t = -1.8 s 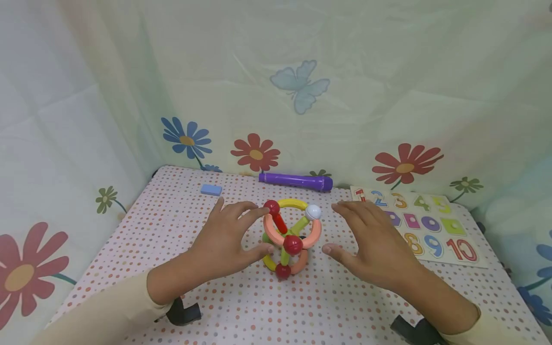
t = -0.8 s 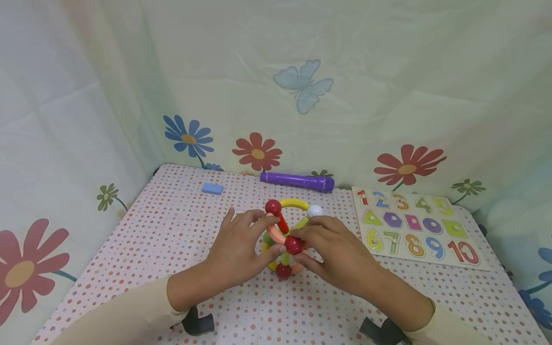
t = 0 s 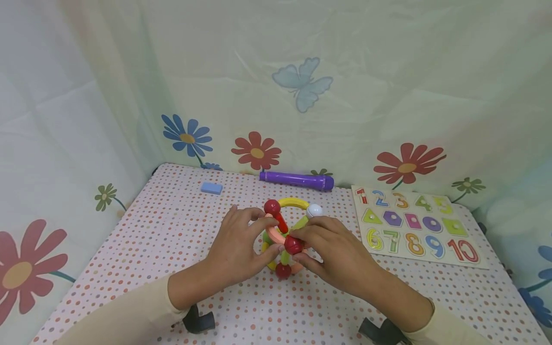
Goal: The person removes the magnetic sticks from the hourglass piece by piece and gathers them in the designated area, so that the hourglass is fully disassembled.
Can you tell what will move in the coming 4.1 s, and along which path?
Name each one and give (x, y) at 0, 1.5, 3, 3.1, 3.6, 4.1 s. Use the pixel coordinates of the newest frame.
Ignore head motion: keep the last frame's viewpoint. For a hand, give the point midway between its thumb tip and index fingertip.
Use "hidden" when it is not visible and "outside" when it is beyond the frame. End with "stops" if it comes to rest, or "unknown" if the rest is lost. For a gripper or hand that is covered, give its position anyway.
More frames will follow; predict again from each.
pink curved magnetic stick: (274, 234) (273, 239) (263, 236) (259, 234) (239, 238) (217, 237)
left hand: (291, 237) (291, 239) (279, 238) (276, 236) (257, 238) (233, 237)

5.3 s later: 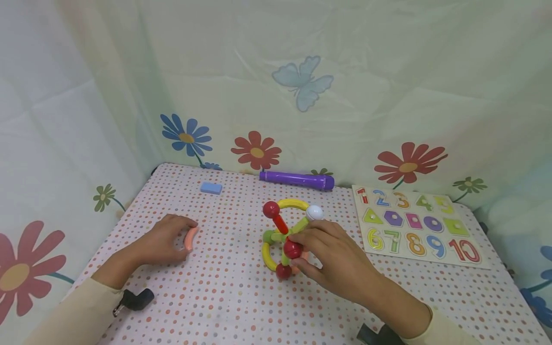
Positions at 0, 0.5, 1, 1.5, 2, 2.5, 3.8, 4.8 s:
pink curved magnetic stick: hidden hidden hidden hidden (316, 218) (313, 212) (304, 206) (309, 208)
red magnetic ball: (293, 248) (293, 248) (294, 249) (297, 249) (316, 245) (324, 235) (323, 222) (323, 222)
red straight magnetic stick: hidden hidden hidden hidden (300, 241) (305, 236) (304, 230) (304, 229)
left hand: (205, 239) (227, 221) (278, 211) (286, 212) (278, 219) (274, 232) (283, 216) (309, 217)
right hand: (304, 255) (304, 255) (304, 255) (306, 254) (329, 248) (338, 238) (328, 222) (326, 221)

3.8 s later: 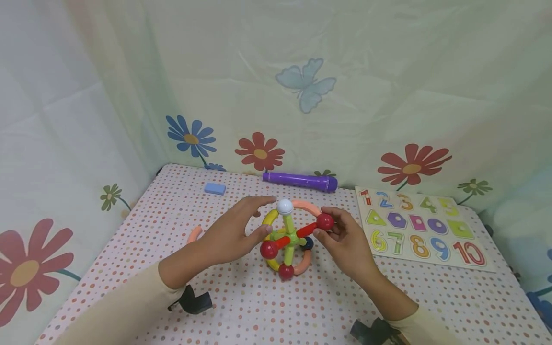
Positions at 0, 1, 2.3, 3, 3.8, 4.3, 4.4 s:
red magnetic ball: (325, 222) (326, 222) (330, 225) (362, 227) (356, 207) (346, 203) (344, 203)
left hand: (285, 216) (311, 217) (311, 220) (314, 210) (304, 211) stops
right hand: (330, 223) (329, 222) (333, 224) (367, 225) (367, 207) (359, 202) (358, 202)

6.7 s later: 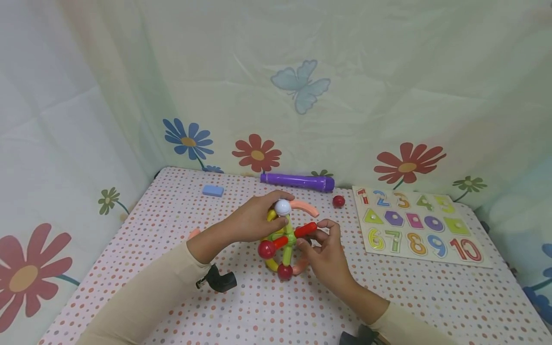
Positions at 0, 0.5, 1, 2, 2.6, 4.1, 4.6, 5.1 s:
red straight magnetic stick: (305, 230) (305, 230) (306, 230) (322, 232) (352, 240) (383, 276) stops
right hand: (319, 234) (319, 231) (317, 232) (333, 235) (363, 242) (393, 279) (386, 270) (336, 259)

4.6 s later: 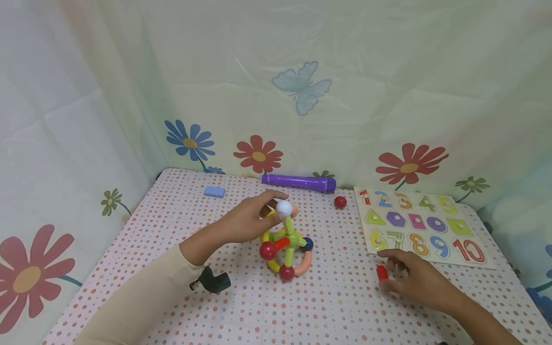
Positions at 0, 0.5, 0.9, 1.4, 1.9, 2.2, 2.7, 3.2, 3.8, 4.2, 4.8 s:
magnetic stick-and-ball hourglass: (289, 241) (289, 242) (285, 232) (285, 231) (284, 233) (285, 238) (289, 244) stops
pink curved magnetic stick: (295, 209) (295, 209) (295, 209) (295, 209) hidden hidden hidden (269, 236) (269, 236) (269, 235) (270, 228)
left hand: (298, 210) (298, 205) (299, 204) (298, 205) (294, 208) (291, 210) (286, 217) (283, 228) (283, 233) (286, 230) (288, 229)
right hand: (388, 271) (337, 260) (282, 265) (275, 260) (284, 264) (295, 263) (325, 255) (339, 241) stops

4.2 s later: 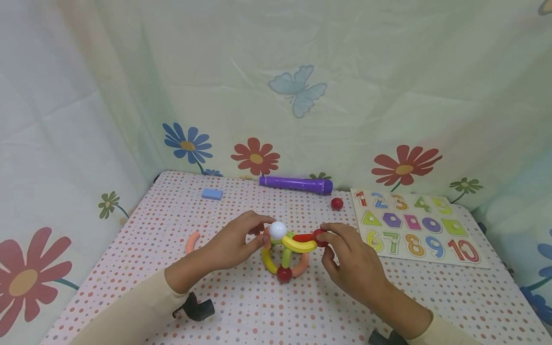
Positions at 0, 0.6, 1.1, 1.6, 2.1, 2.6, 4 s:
pink curved magnetic stick: (267, 237) (267, 229) (278, 218) (277, 216) (272, 213) (259, 219) (214, 238)
left hand: (283, 231) (285, 231) (290, 229) (287, 229) (284, 228) (275, 232) (231, 240)

